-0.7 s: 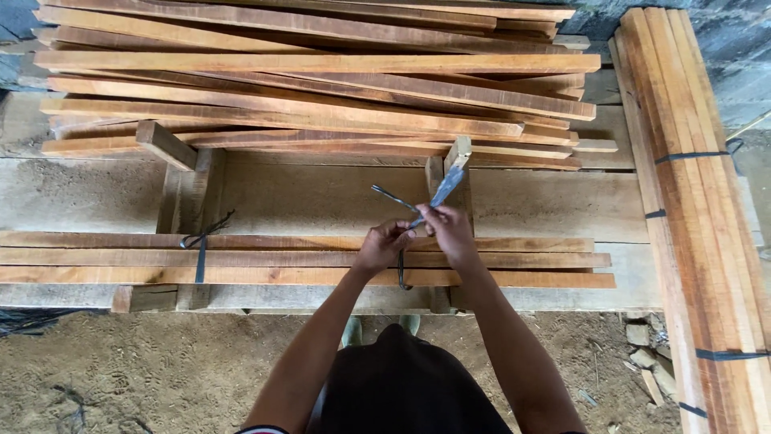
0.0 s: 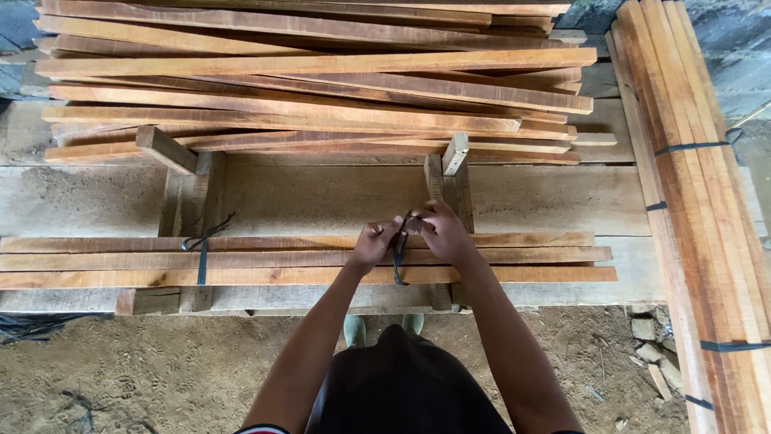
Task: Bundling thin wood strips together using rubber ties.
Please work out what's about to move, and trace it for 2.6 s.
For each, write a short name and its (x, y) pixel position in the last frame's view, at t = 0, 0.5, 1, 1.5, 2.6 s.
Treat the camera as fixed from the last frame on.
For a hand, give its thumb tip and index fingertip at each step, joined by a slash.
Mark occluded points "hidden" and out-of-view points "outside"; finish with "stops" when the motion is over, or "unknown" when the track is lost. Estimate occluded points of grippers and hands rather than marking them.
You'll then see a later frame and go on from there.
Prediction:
black rubber tie: (402, 233) (407, 220) (403, 221) (404, 227) (419, 219)
left hand: (403, 216)/(394, 242) (405, 216)/(411, 222) (399, 219)/(404, 212) (414, 229)/(410, 226) (410, 236)/(407, 236)
right hand: (421, 220)/(415, 223) (426, 222)/(406, 214) (413, 220)/(422, 221) (409, 218)/(417, 218) (434, 195)/(442, 201)

